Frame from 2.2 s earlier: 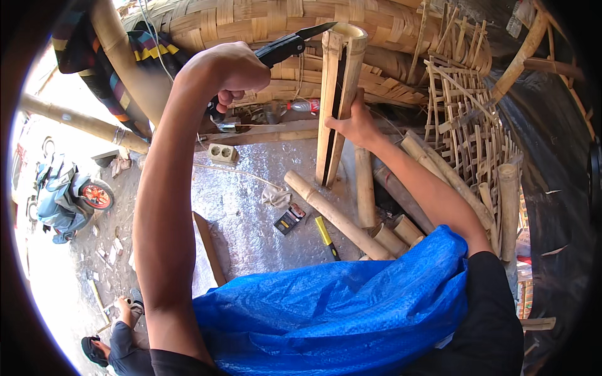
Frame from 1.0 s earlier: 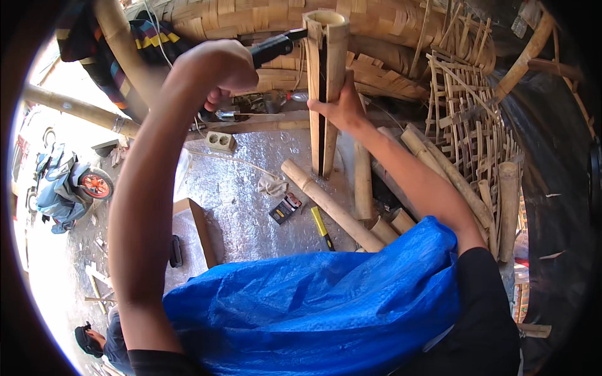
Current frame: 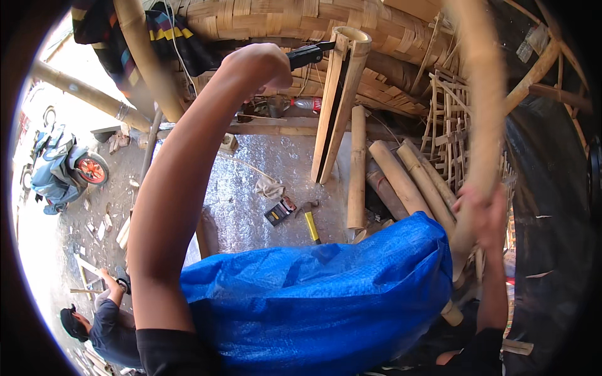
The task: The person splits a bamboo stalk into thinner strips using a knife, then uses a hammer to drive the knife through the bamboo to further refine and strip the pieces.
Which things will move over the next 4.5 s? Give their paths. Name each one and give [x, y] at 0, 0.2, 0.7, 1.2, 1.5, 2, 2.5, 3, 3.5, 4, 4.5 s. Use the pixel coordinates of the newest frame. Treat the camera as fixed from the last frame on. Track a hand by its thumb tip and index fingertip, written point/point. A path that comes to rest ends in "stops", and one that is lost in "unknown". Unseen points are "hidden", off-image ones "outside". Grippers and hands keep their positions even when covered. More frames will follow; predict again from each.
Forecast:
black multi-tool knife with hammer head: [293, 58] [306, 55] [311, 78] [302, 97] [291, 106] [320, 115] [317, 126] [324, 128] [333, 127] [333, 127] [323, 132]
thick whole bamboo pole: [484, 127] [503, 94] [369, 97] [361, 111] [347, 128] [386, 119] [365, 152] [365, 155] [390, 145] [388, 141] [369, 143]
left hand: [270, 76]/[262, 82] [280, 73]/[275, 81] [282, 94]/[277, 102] [271, 115]/[276, 115] [261, 123]/[265, 125] [291, 132]/[290, 134] [288, 141]/[290, 143] [296, 147]/[301, 146] [307, 146]/[311, 142] [315, 141]/[314, 137] [301, 144]/[299, 144]
right hand: [468, 184]/[470, 174] [481, 73]/[475, 66] [372, 118]/[389, 99] [372, 132]/[383, 112] [357, 145]/[370, 123] [373, 121]/[387, 109] [369, 160]/[381, 137] [364, 164]/[379, 145] [382, 150]/[392, 140] [376, 149]/[384, 138] [373, 151]/[380, 149]

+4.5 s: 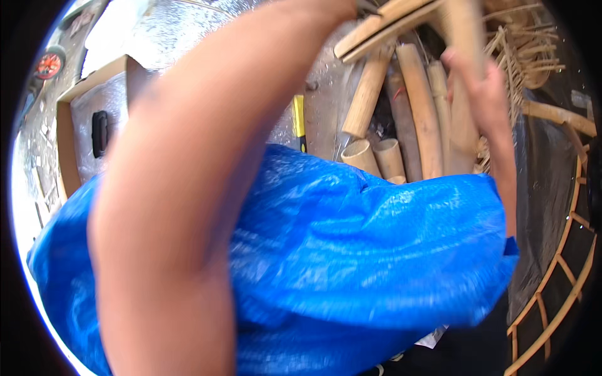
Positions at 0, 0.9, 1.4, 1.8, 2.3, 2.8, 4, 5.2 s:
black multi-tool knife with hammer head: [358, 8] [301, 40] [309, 44] [311, 42] [310, 47] [303, 63] outside outside
split bamboo stalk: [400, 17] [400, 17] [400, 17] [400, 17] [400, 17] [400, 17] outside [284, 26]
thick whole bamboo pole: [465, 56] [442, 52] [451, 35] [506, 10] hidden [508, 1] [479, 17] outside
left hand: [321, 11]/[316, 11] [310, 46]/[303, 39] [316, 53]/[308, 44] [303, 52]/[296, 43] [295, 63]/[287, 59] [291, 75]/[283, 79] outside [243, 57]/[245, 33]
right hand: [436, 62]/[438, 65] [415, 63]/[416, 64] [422, 70]/[425, 75] unknown

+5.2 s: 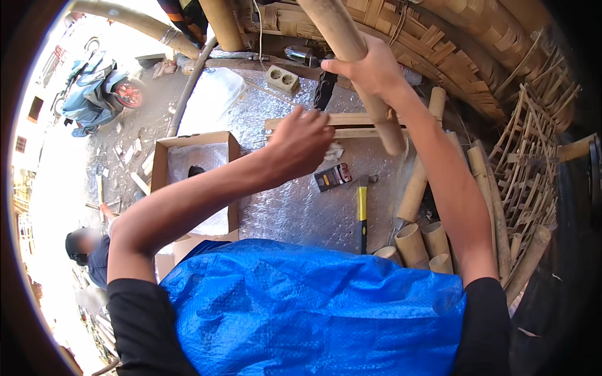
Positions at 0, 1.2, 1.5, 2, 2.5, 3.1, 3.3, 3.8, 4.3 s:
black multi-tool knife with hammer head: [325, 86] [325, 86] [324, 84] [328, 90] [335, 91] [337, 78] [341, 89] [341, 98] [349, 90]
thick whole bamboo pole: [356, 61] [354, 85] [356, 95] [362, 123] [370, 112] [450, 124] [376, 112] [376, 126] [414, 141]
left hand: [320, 149]/[322, 129] [328, 104]/[322, 88] [327, 104]/[321, 88] [330, 111]/[328, 93] [338, 106]/[335, 90] [338, 101]/[333, 86] [347, 103]/[341, 86] [348, 108]/[344, 84] [345, 109]/[341, 87]
right hand: [326, 66]/[340, 50] [384, 129]/[391, 103] [382, 130]/[390, 99] [389, 150]/[399, 123] [393, 142]/[407, 119] [449, 60]/[434, 72] [374, 103]/[384, 108] [371, 125]/[380, 134] [378, 86]/[389, 104]

